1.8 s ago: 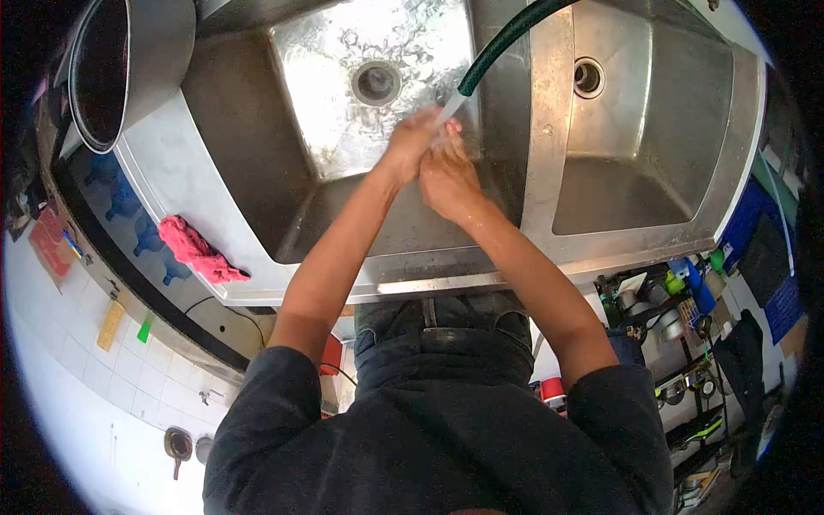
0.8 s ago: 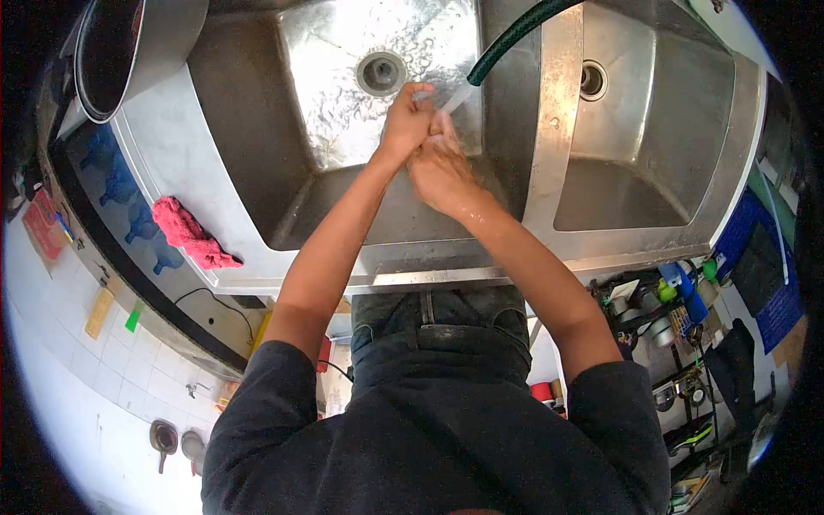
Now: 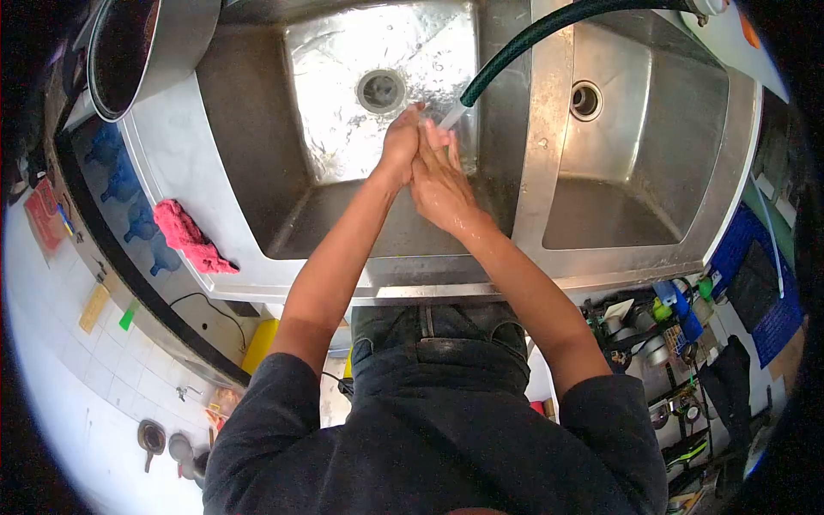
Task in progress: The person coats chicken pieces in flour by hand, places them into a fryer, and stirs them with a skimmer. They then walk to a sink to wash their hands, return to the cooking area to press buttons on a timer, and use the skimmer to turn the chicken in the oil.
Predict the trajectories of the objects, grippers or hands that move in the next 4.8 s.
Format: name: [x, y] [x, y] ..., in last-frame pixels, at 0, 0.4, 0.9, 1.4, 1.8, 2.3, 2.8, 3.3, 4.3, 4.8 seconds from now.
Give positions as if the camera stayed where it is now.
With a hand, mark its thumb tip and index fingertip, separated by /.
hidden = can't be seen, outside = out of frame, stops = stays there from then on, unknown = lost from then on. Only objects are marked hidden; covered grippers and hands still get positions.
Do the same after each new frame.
left hand: [424, 118]/[424, 101] [419, 114]/[430, 114] [427, 118]/[425, 137] [431, 114]/[446, 121] [435, 142]/[435, 143] [433, 138]/[427, 136] [403, 137]/[407, 143] [400, 130]/[411, 132] [412, 137]/[411, 135] [381, 124]/[392, 133]
right hand: [422, 178]/[417, 144] [420, 175]/[421, 133] [430, 163]/[427, 122] [439, 131]/[433, 127] [421, 122]/[421, 121] [442, 120]/[431, 118] [458, 128]/[445, 124] [435, 137]/[433, 135] [427, 136]/[424, 136] [420, 146]/[421, 144]

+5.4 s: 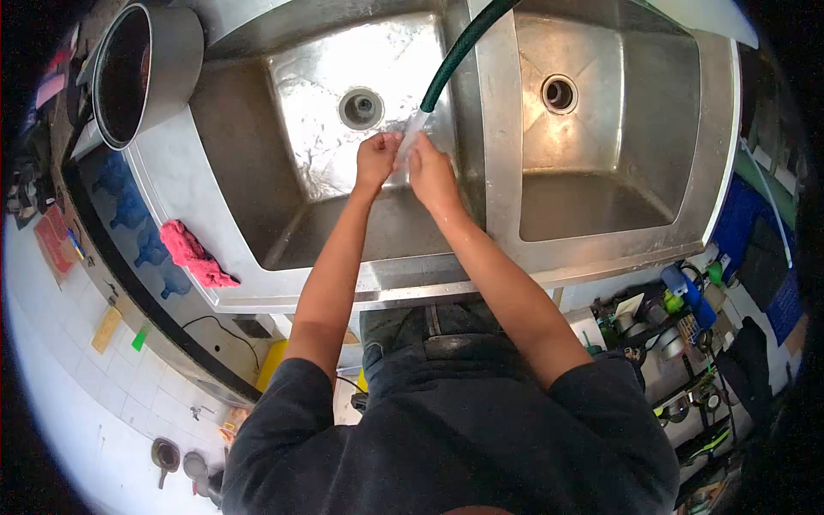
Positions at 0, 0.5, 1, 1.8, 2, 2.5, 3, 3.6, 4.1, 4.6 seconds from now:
left hand: [399, 137]/[401, 144] [379, 173]/[377, 150] [351, 223]/[341, 196] [325, 350]/[332, 331] [358, 370]/[359, 360] [431, 378]/[414, 369] [498, 449]/[501, 441] [496, 443]/[488, 436] [545, 436]/[538, 431] [556, 421]/[556, 415]
right hand: [409, 158]/[407, 142] [441, 175]/[416, 144] unknown

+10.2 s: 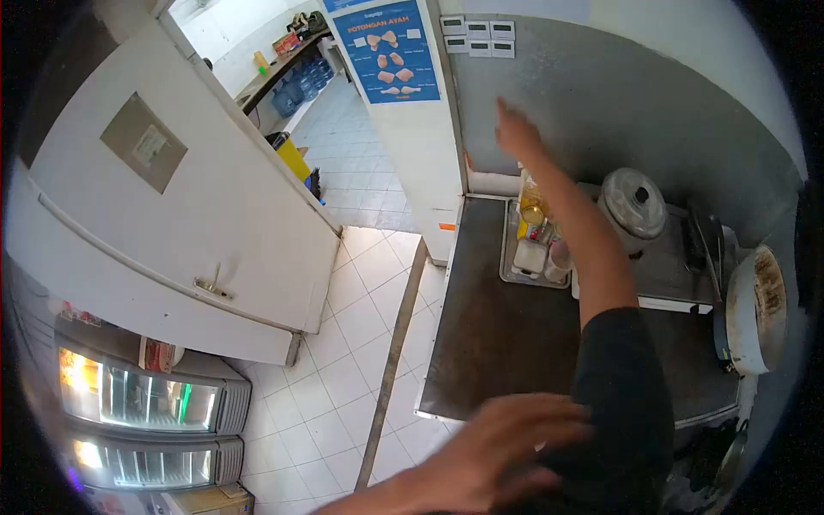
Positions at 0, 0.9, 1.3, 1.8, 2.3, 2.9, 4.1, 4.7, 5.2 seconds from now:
left hand: [516, 433]/[533, 394] [385, 479]/[389, 474] [389, 486]/[393, 481] [394, 484]/[398, 479] [395, 483]/[402, 479] [378, 458]/[382, 455] unknown
right hand: [503, 132]/[501, 106] [501, 83]/[499, 53] [500, 81]/[500, 54] [497, 75]/[500, 58] [468, 206]/[467, 200] [494, 500]/[491, 498] unknown

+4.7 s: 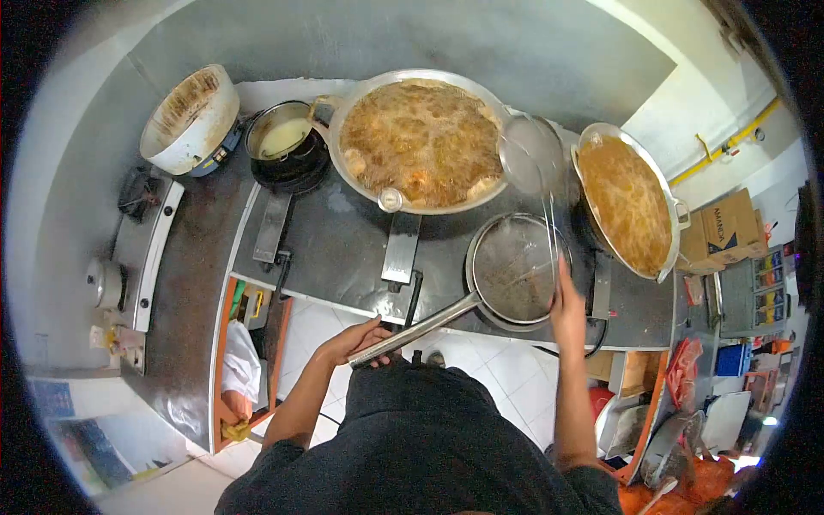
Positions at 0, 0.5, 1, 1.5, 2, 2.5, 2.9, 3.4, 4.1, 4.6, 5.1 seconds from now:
small wire mesh skimmer: [539, 178] [499, 169] [475, 157] [461, 154] [483, 126] [467, 118] [468, 118] [495, 132] [465, 162] [456, 150] [479, 116]
left hand: [380, 317]/[401, 340] [335, 297]/[342, 314] [334, 295]/[345, 308] [337, 302]/[345, 312] [340, 311]/[348, 321] [338, 313]/[346, 321] [340, 312]/[347, 319] [338, 310]/[345, 319] [331, 314]/[339, 321] stops
right hand: [562, 291]/[561, 257] [528, 180]/[509, 168] [490, 163]/[478, 154] [468, 154]/[460, 156] [511, 156]/[504, 150] [527, 159]/[511, 142] [558, 172]/[533, 144] [545, 161]/[526, 148] [474, 160]/[463, 157] [467, 158]/[458, 156] [519, 157]/[516, 145]

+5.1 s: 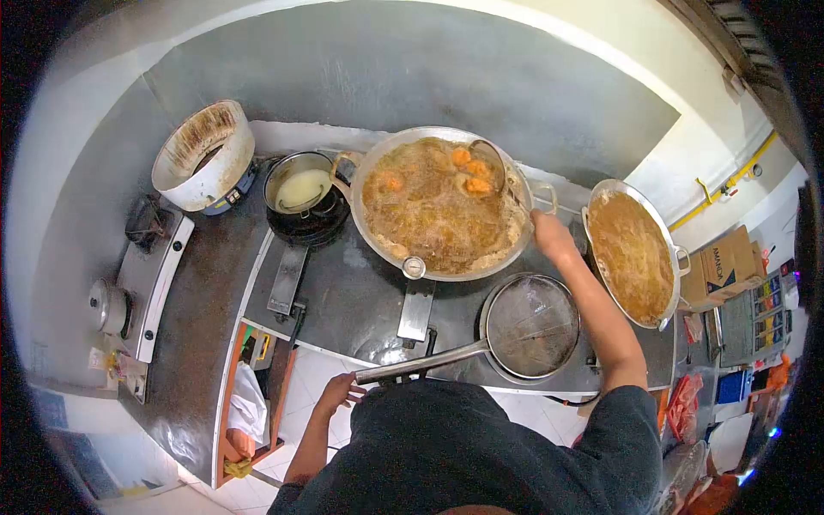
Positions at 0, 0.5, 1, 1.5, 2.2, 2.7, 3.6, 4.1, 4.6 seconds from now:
small wire mesh skimmer: [498, 183] [496, 178] [507, 215] [537, 338] [391, 212] [407, 227] [440, 230] [446, 208] [449, 209]
left hand: [352, 374]/[358, 379] [353, 371]/[358, 378] [347, 373]/[353, 378] [353, 358]/[356, 362] [346, 358]/[351, 363] [342, 364]/[348, 371] [328, 361]/[336, 367] [334, 360]/[342, 366] [340, 359]/[346, 365]
right hand: [537, 227]/[533, 214] [565, 238]/[556, 221] [564, 298]/[557, 290] [548, 422]/[551, 402] [443, 274]/[427, 261] [429, 265]/[426, 257] [444, 247]/[440, 243] [471, 264]/[471, 261] [494, 286]/[493, 270]

